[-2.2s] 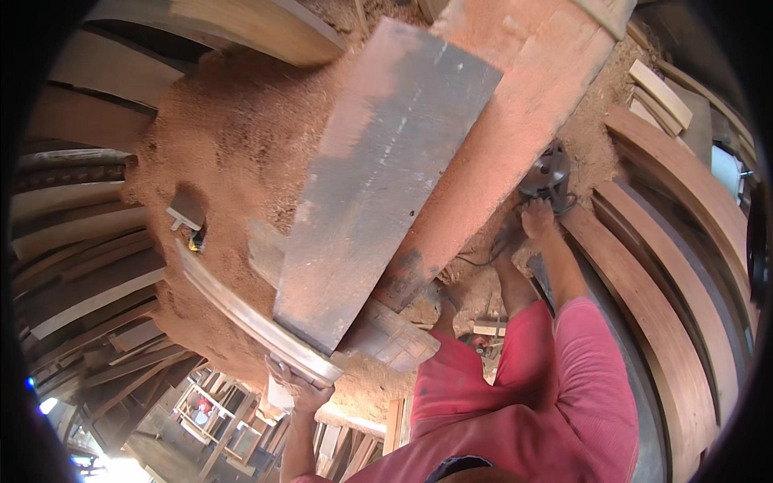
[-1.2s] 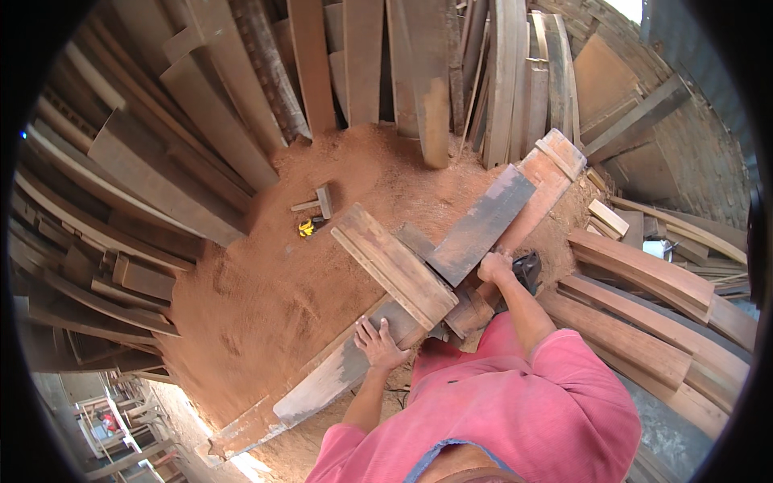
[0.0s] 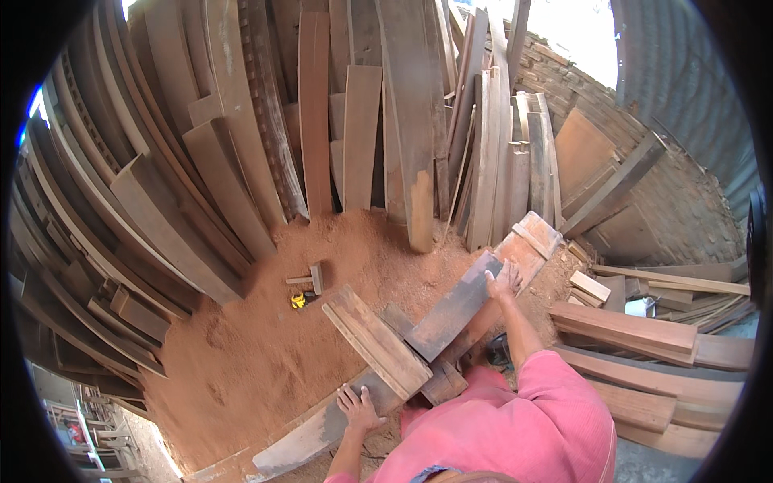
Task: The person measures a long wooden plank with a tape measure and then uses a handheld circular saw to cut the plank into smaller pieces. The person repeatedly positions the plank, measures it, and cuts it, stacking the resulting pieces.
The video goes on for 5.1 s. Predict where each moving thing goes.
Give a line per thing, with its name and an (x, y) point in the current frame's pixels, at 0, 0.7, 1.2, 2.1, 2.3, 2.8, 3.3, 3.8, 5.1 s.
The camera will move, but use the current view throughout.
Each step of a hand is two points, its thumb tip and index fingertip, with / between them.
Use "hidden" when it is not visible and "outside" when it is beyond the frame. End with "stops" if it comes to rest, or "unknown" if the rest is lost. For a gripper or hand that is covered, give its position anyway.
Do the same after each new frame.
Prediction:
short dark gray wood block: (458, 305) (453, 305) (460, 300) (476, 304) (485, 292) stops
long thin wooden stick: (461, 169) (461, 169) (461, 169) (461, 169) (461, 169) (461, 169) (461, 169) (461, 169) (466, 185)
left hand: (385, 419)/(360, 388) (430, 346)/(406, 320) (444, 346)/(443, 305) (487, 342)/(454, 311) (498, 333)/(471, 310) (421, 307)/(481, 257) (305, 345)/(346, 313) (456, 317)/(441, 304) (446, 318)/(442, 316)
right hand: (486, 275)/(508, 261) (481, 278)/(497, 263) (492, 317)/(497, 316) (469, 290)/(491, 282) (471, 285)/(491, 267) (466, 287)/(482, 261) (468, 286)/(485, 261) (479, 238)/(485, 241) (456, 188)/(458, 192)

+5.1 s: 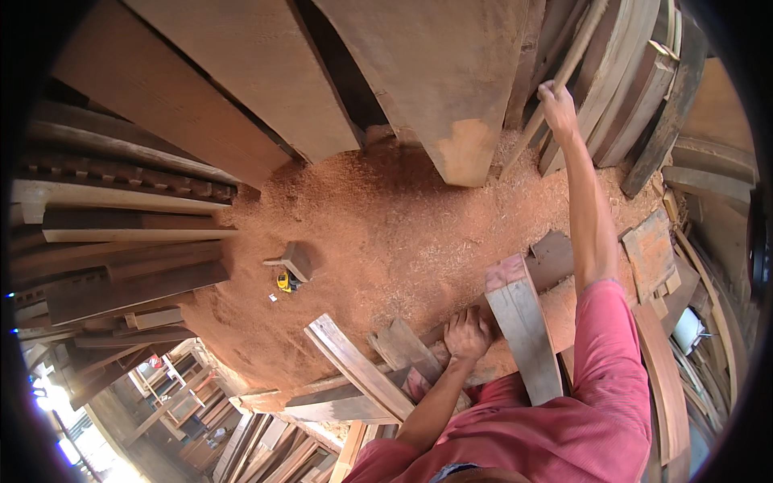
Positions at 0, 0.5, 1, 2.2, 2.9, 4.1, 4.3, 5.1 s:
short dark gray wood block: (527, 332) (527, 332) (527, 332) (527, 332) (527, 332) (562, 96) (547, 131) (545, 127)
long thin wooden stick: (559, 82) (437, 99) (585, 98) (589, 109) (262, 190) stops
left hand: (480, 319)/(476, 310) (481, 311)/(475, 307) (482, 304)/(476, 300) (486, 305)/(480, 303) (485, 301)/(478, 299) (482, 306)/(474, 302) stops
right hand: (540, 86)/(541, 91) (475, 212)/(476, 175) (525, 318)/(552, 272) (507, 204)/(546, 165) (527, 334)/(572, 288) (614, 100)/(650, 75) (563, 140)/(585, 103) (549, 236)/(555, 222)

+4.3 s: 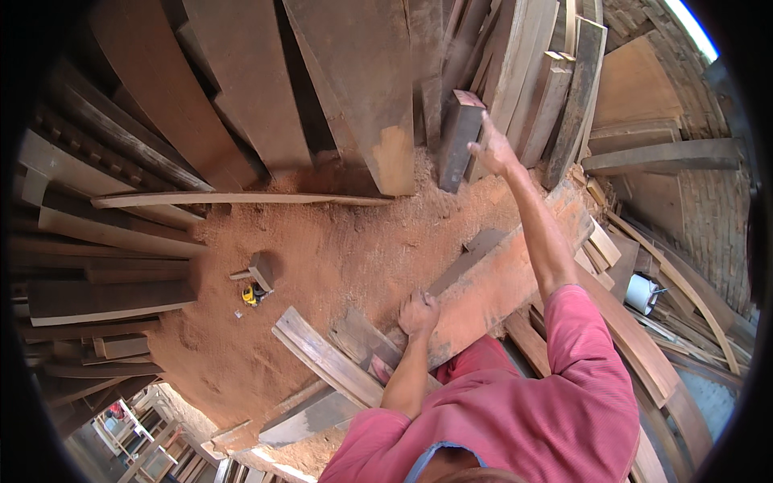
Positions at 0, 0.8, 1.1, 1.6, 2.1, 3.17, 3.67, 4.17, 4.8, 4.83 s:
T-shaped wooden cutting guide: (329, 359) (329, 359) (329, 359) (329, 359) (329, 359) (344, 364) (356, 433) outside (421, 446) (421, 445)
long gray-brown wooden plank: (314, 417) (314, 417) (314, 417) (314, 417) (314, 417) (314, 417) (312, 417) (320, 409) (326, 405) (325, 403)
left hand: (428, 296)/(421, 296) (427, 296)/(420, 299) (428, 290)/(423, 291) (360, 391)/(371, 383) (394, 425)/(393, 417) (336, 421)/(310, 416) (328, 413)/(302, 395) (331, 413)/(312, 389) (322, 414)/(312, 382) (320, 413)/(311, 381)
right hand: (470, 144)/(487, 114) (474, 226)/(479, 215) (454, 277)/(462, 256) (429, 358)/(436, 341) (431, 372)/(442, 360) (397, 353)/(400, 349) (422, 406)/(422, 386) (489, 458)/(488, 450) (437, 403)/(432, 406) (435, 401)/(430, 404)

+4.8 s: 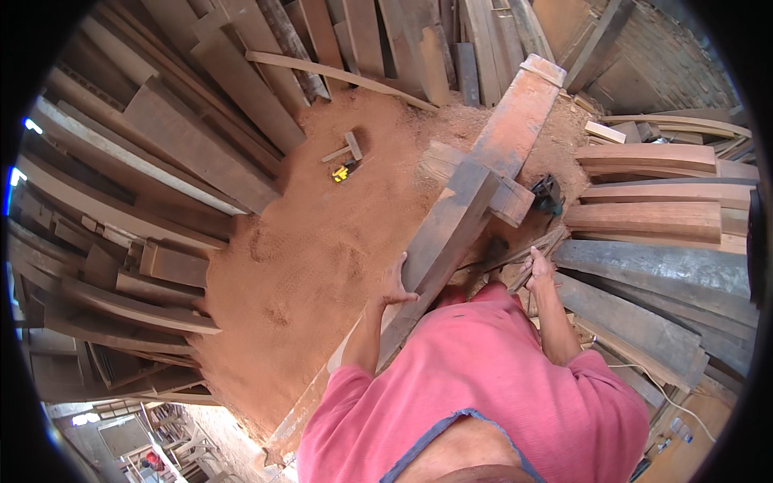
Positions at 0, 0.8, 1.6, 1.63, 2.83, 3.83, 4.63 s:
T-shaped wooden cutting guide: (540, 251) (480, 260) (530, 253) (531, 251) (525, 239) (514, 174) (524, 172)
long gray-brown wooden plank: (423, 261) (396, 271) (394, 260) (395, 261) (447, 225) (445, 215) (457, 224)
left hand: (416, 300)/(403, 254) (406, 287)/(389, 260) (393, 291)/(375, 263) (392, 291)/(375, 262) (432, 255)/(416, 217) (408, 313)/(391, 268) (416, 313)/(403, 267)
right hand: (532, 245)/(529, 252) (481, 238)/(478, 245) (526, 237)/(520, 244) (527, 233)/(522, 241) (508, 251)/(508, 252) (499, 167)/(504, 178) (516, 165)/(514, 170)

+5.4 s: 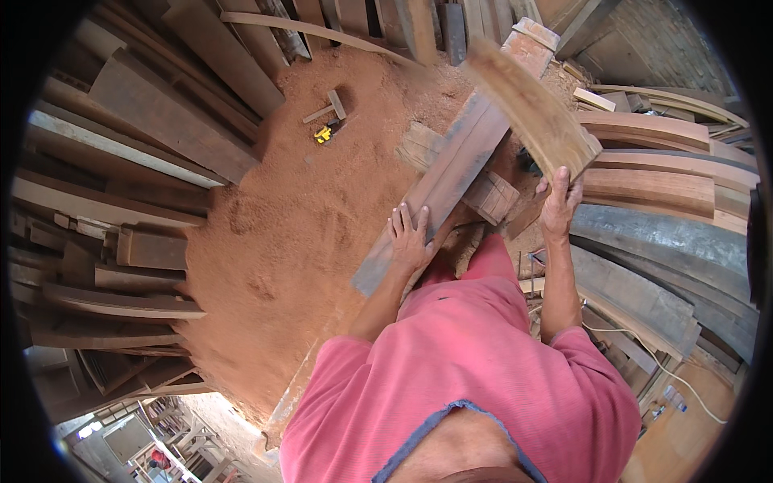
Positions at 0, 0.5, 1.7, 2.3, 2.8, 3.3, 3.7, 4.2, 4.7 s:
T-shaped wooden cutting guide: (534, 109) (417, 183) (411, 166) stops
long gray-brown wooden plank: (437, 191) (450, 175) (450, 175) (450, 175) (452, 179) (450, 180) (451, 184) (444, 176) (444, 176)
left hand: (432, 242)/(424, 206) (438, 246)/(417, 213) (444, 251)/(446, 221) (444, 249)/(447, 223) (447, 249)/(450, 222) (443, 253)/(446, 228) (440, 257)/(445, 232) (439, 257)/(442, 232) (433, 256)/(437, 232)
right hand: (562, 168)/(553, 165) (466, 221)/(460, 222) (458, 211)/(454, 217) (485, 164)/(500, 157) (490, 141)/(498, 144) (485, 130)/(491, 137) (483, 139)/(488, 147) (526, 155)/(527, 159) (525, 207)/(527, 209)

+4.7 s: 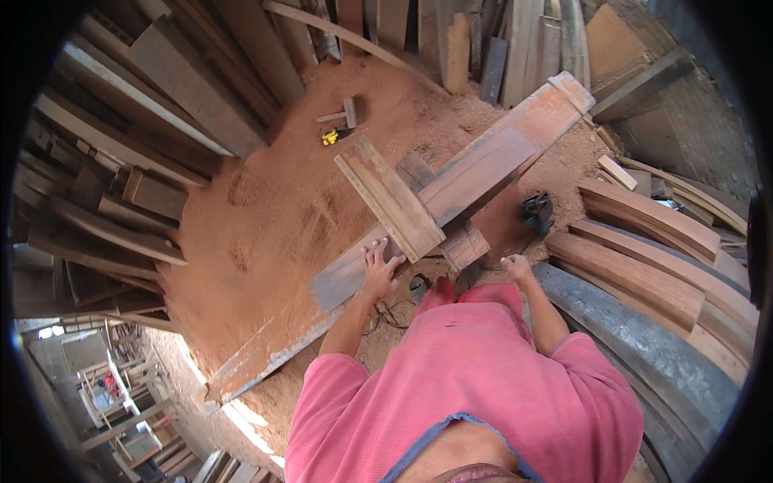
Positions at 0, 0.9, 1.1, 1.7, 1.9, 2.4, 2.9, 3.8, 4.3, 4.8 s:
T-shaped wooden cutting guide: (389, 198) (389, 198) (389, 198) (389, 198) (389, 198) (389, 198) (324, 238) (277, 333) (283, 328) (283, 328)
long gray-brown wooden plank: (429, 208) (429, 208) (429, 208) (429, 208) (429, 208) (429, 208) (422, 220) (405, 231) stops
left hand: (393, 279)/(402, 259) (400, 273)/(408, 249) (397, 272)/(406, 248) (395, 273)/(404, 250) (403, 274)/(412, 251) (408, 267)/(411, 244) (348, 280)/(341, 271) (323, 320)/(306, 330) (391, 236)/(372, 233) (397, 244)/(378, 243)
right hand: (500, 259)/(503, 262) (507, 297)/(511, 300) (485, 297)/(488, 295) (478, 305)/(484, 305) (487, 304)/(495, 303) (503, 282)/(508, 282) (490, 169)/(492, 164) (455, 204)/(448, 177) (405, 169)/(404, 151) (341, 142)/(333, 128)

